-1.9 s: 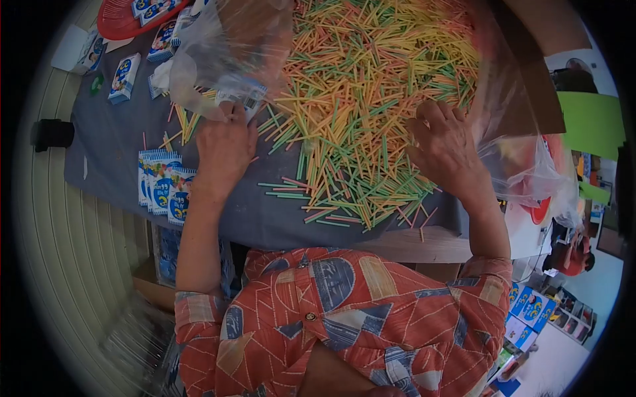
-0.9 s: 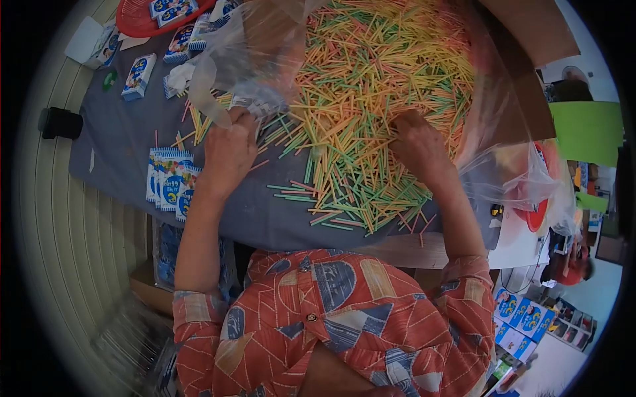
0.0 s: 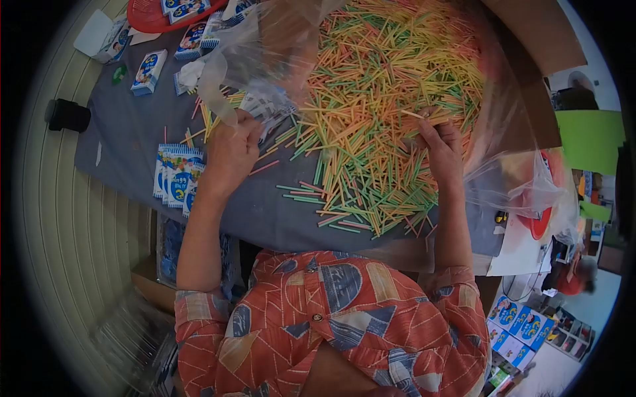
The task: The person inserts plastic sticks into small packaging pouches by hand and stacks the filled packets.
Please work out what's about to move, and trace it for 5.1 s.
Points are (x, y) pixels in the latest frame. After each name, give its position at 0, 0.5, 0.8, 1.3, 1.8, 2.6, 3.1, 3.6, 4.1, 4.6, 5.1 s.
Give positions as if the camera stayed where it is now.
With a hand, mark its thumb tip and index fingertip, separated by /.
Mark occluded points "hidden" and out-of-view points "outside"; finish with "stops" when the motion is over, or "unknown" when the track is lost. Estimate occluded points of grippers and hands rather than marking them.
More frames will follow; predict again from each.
blue and white pouch: (266, 105) (334, 132) (356, 128) (345, 135) (355, 143) (362, 120) (367, 116) (363, 119) (363, 149) (342, 154) (327, 196)
bunch of colored plastic sticks: (425, 117) (434, 129) (432, 127) (377, 162) (389, 127) (389, 106) (376, 100) hidden hidden hidden hidden
left hand: (257, 128)/(254, 128) (319, 147)/(312, 146) (342, 141)/(334, 137) (335, 143)/(331, 139) (341, 151)/(336, 147) (352, 134)/(348, 126) (370, 128)/(370, 114) (350, 133)/(352, 119) (351, 159)/(349, 143) (336, 161)/(336, 150) (301, 192)/(319, 181)
right hand: (422, 121)/(418, 113) (421, 124)/(420, 119) (428, 126)/(428, 118) (366, 172)/(366, 158) (384, 128)/(383, 121) (387, 110)/(386, 89) (376, 111)/(362, 87) (377, 135)/(362, 93) (374, 162)/(341, 96) (379, 135)/(363, 107) (375, 194)/(374, 175)

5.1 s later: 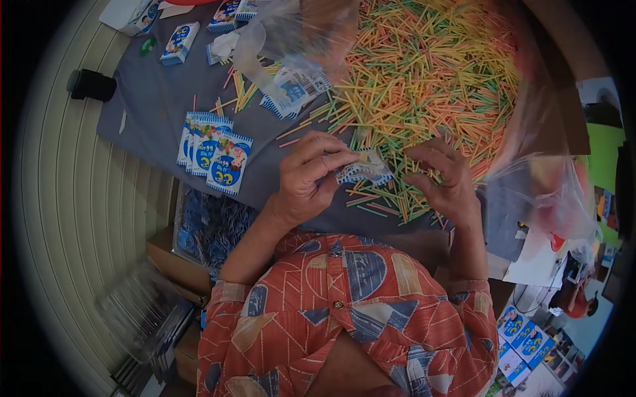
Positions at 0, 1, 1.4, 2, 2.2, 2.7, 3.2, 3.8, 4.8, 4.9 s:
blue and white pouch: (365, 169) (235, 164) stops
blue and white pouch: hidden hidden hidden hidden hidden (357, 121) (340, 126) stops
stack of empty pouches: (294, 89) (294, 89) (294, 89) (309, 79) (317, 84) (353, 122) (329, 118) stops
bunch of colored plastic sticks: hidden hidden (436, 164) (436, 130) (444, 133) (440, 140) (432, 138) (441, 137) (461, 140) (466, 148)
left hand: (333, 167)/(355, 156) (299, 114)/(290, 101) (300, 101)/(291, 90) (300, 102)/(298, 67) (304, 102)/(304, 61) (345, 141)/(346, 94) (286, 24)/(282, 17) (240, 51)/(235, 49) (340, 136)/(340, 130) (338, 131)/(340, 127)
right hand: (408, 177)/(410, 157) (426, 181)/(423, 173) (452, 172)/(446, 160) (415, 125)/(407, 123) (427, 127)/(415, 126) (422, 138)/(414, 134) (418, 138)/(409, 137) (422, 138)/(421, 124) (474, 126)/(452, 130) (487, 131)/(467, 135)

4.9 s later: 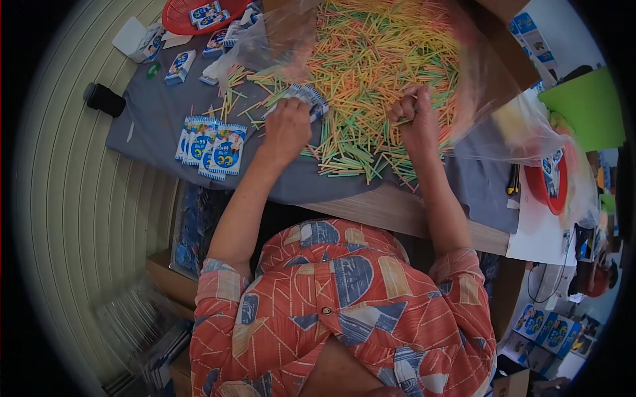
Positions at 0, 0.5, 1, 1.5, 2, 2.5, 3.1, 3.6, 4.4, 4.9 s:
blue and white pouch: (304, 99) (304, 102) (323, 87) (323, 93) (322, 99) (236, 141) (236, 150) stops
blue and white pouch: hidden hidden hidden (288, 98) (288, 98) (288, 98) (288, 98) (301, 94) (345, 81) (356, 87)
bunch of colored plastic sticks: (411, 105) (382, 103) (365, 57) (333, 78) hidden hidden hidden hidden hidden hidden
bunch of colored plastic sticks: hidden hidden hidden hidden hidden hidden hidden (409, 94) (412, 55) (388, 74)
left hand: (303, 116)/(305, 114) (296, 110)/(291, 109) (327, 101)/(314, 102) (334, 104)/(326, 99) (314, 108)/(316, 106) (232, 134)/(228, 125) (304, 123)/(301, 118) (305, 120)/(304, 117) (345, 103)/(335, 101) (356, 104)/(347, 100)
right hand: (426, 86)/(408, 93) (367, 103)/(373, 103) (370, 40)/(333, 52) (320, 92)/(302, 85) (325, 100)/(319, 69) (351, 149)/(351, 135) (361, 165)/(361, 156) (400, 91)/(398, 93) (423, 41)/(402, 50) (392, 54)/(371, 60)

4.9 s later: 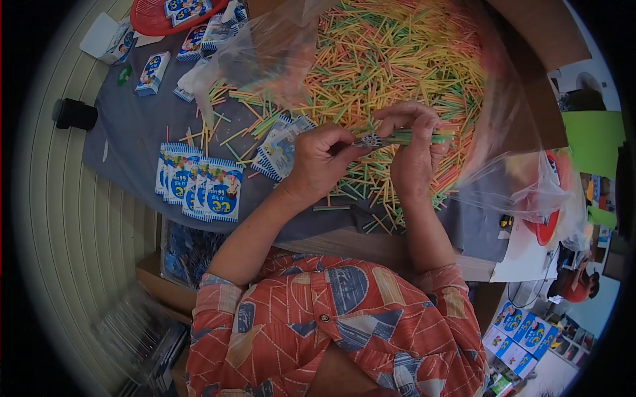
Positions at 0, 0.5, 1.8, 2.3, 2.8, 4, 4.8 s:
blue and white pouch: (369, 142) (377, 134) (338, 175) (338, 191) (340, 185) (302, 199) (263, 169)
bunch of colored plastic sticks: (414, 137) (392, 131) hidden hidden hidden hidden hidden
left hand: (364, 152)/(353, 147) (370, 147)/(368, 134) (316, 179)/(321, 165) (312, 192)/(321, 180) (320, 189)/(326, 178) (320, 209)/(320, 194) (271, 175)/(263, 151)
right hand: (425, 113)/(393, 109) (429, 99)/(373, 83) (436, 139)/(434, 129) (433, 131)/(430, 121) (379, 193)/(377, 191) (322, 207)/(296, 168) (447, 181)/(443, 176)

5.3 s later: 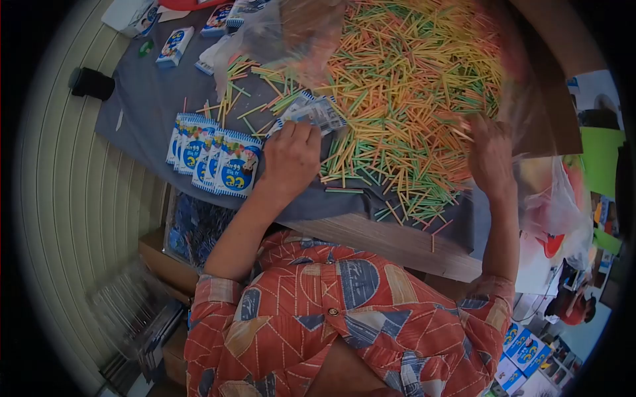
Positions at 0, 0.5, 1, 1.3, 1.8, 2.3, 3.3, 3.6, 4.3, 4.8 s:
blue and white pouch: (318, 115) (318, 115) (312, 118) (313, 128) (368, 122) (399, 107) (241, 168) stops
blue and white pouch: hidden hidden hidden hidden (308, 116) (308, 116) (308, 116) (308, 116) (318, 110) (338, 112)
bunch of colored plastic sticks: (461, 129) (441, 107) (439, 114) (419, 115) (391, 108) hidden hidden hidden hidden hidden
bunch of colored plastic sticks: hidden hidden hidden hidden hidden hidden (467, 156) (476, 100) (429, 106) (389, 96)
left hand: (310, 143)/(312, 129) (320, 138)/(320, 135) (306, 147)/(310, 145) (307, 133)/(301, 130) (356, 136)/(353, 127) (393, 100)/(402, 95) (323, 146)/(320, 127) (318, 140)/(319, 126) (309, 135)/(308, 131) (330, 130)/(320, 125)
right hand: (474, 139)/(464, 119) (432, 99)/(433, 91) (429, 98)/(410, 98) (433, 88)/(389, 92) (397, 92)/(347, 98) (405, 92)/(402, 54) (475, 154)/(472, 144) (462, 98)/(460, 103) (432, 82)/(398, 91) (410, 79)/(353, 71)

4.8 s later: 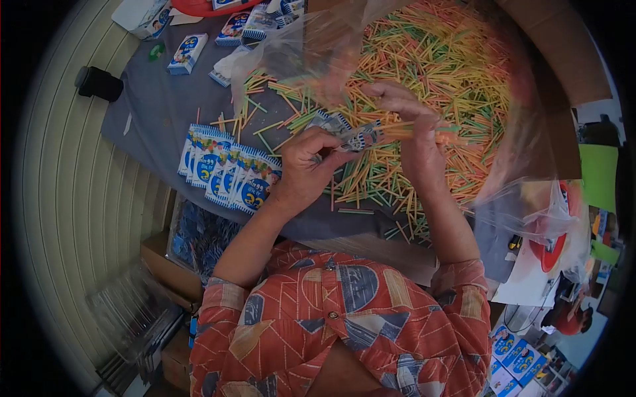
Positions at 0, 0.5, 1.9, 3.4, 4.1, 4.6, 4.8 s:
blue and white pouch: (359, 139) (407, 129) (269, 183) (256, 188) stops
blue and white pouch: hidden (317, 140) (317, 140) (330, 133) (361, 154) (368, 139) (387, 130)
bunch of colored plastic sticks: (412, 132) (431, 118) hidden hidden hidden hidden hidden
bunch of colored plastic sticks: hidden hidden hidden (517, 152) (404, 133) (408, 134) (416, 132)
left hand: (349, 155)/(340, 149) (400, 144)/(395, 131) (264, 186)/(263, 166) (321, 158)/(323, 154) (356, 164)/(348, 154) (368, 146)/(370, 133) (383, 134)/(386, 122)
right hand: (435, 120)/(379, 103) (411, 136)/(404, 78) (461, 176)/(459, 166) (501, 123)/(491, 113) (431, 103)/(375, 109) (379, 131)/(355, 89) (436, 99)/(399, 58)

